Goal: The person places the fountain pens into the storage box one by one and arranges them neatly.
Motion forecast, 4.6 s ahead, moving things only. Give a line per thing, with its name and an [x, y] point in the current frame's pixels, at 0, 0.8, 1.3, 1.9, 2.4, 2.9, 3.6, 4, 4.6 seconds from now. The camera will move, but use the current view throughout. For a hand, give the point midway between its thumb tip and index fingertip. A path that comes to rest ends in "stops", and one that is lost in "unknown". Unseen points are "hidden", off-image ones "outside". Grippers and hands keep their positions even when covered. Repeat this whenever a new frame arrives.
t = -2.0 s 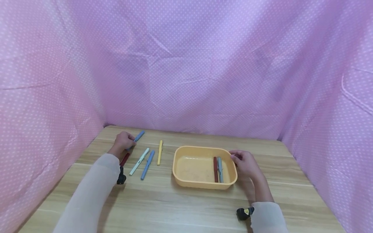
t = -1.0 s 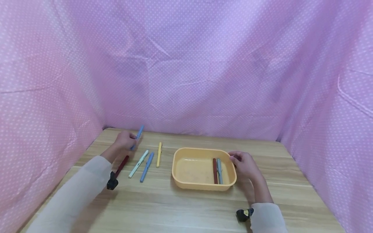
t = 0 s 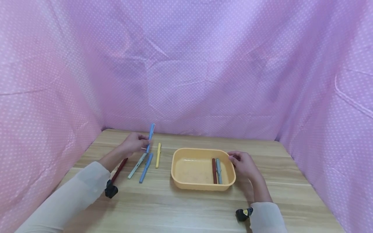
blue fountain pen: [150, 138] [162, 141] [172, 144] [184, 148] [193, 153] [199, 159] [205, 165] [207, 168] [209, 170]
left hand: [147, 142] [159, 145] [170, 148] [182, 152] [192, 157] [198, 164] [204, 171] [206, 175] [210, 178]

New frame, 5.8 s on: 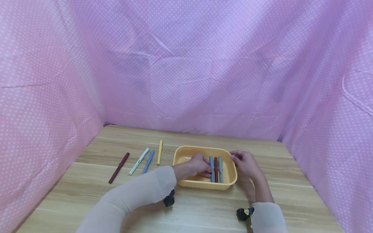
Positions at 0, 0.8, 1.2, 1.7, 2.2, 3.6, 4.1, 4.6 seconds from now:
left hand: [211, 170] [211, 170] [211, 170] [207, 167] [199, 156] [154, 141] [140, 145] [126, 149]

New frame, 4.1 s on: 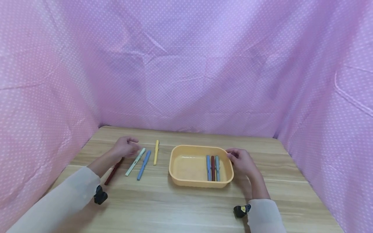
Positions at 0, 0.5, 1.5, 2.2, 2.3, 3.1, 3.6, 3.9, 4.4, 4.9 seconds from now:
dark red fountain pen: [114, 170] [114, 170] [115, 169] [116, 170] [115, 170] [118, 163] [123, 160] [127, 157] [135, 154] [142, 150]
left hand: [136, 146] [122, 150] [115, 164] [116, 166] [116, 166] [117, 159] [121, 155] [126, 153] [133, 149] [141, 145]

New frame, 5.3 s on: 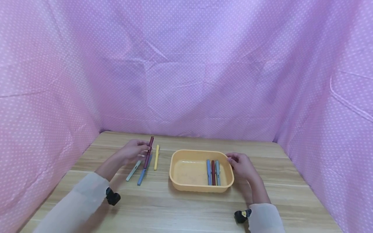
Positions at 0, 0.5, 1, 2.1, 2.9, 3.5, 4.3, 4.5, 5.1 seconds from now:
dark red fountain pen: [149, 153] [157, 151] [166, 151] [186, 157] [197, 168] [202, 171] stops
left hand: [147, 147] [155, 147] [165, 147] [186, 152] [197, 163] [203, 171] stops

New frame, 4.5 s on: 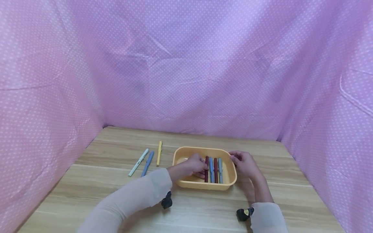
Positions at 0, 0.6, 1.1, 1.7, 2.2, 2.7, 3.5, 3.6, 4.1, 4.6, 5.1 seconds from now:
left hand: [207, 171] [206, 169] [206, 170] [204, 167] [197, 158] [185, 150] [159, 147] [156, 147] [142, 150] [138, 154] [138, 157]

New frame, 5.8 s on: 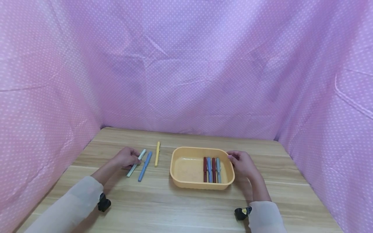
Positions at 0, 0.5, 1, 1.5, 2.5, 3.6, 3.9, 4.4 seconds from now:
pale mint fountain pen: [136, 162] [136, 161] [136, 153] [138, 148] [152, 145] [175, 149] [180, 152] [187, 156]
left hand: [136, 161] [136, 160] [136, 152] [138, 145] [153, 141] [175, 145] [180, 147] [187, 152]

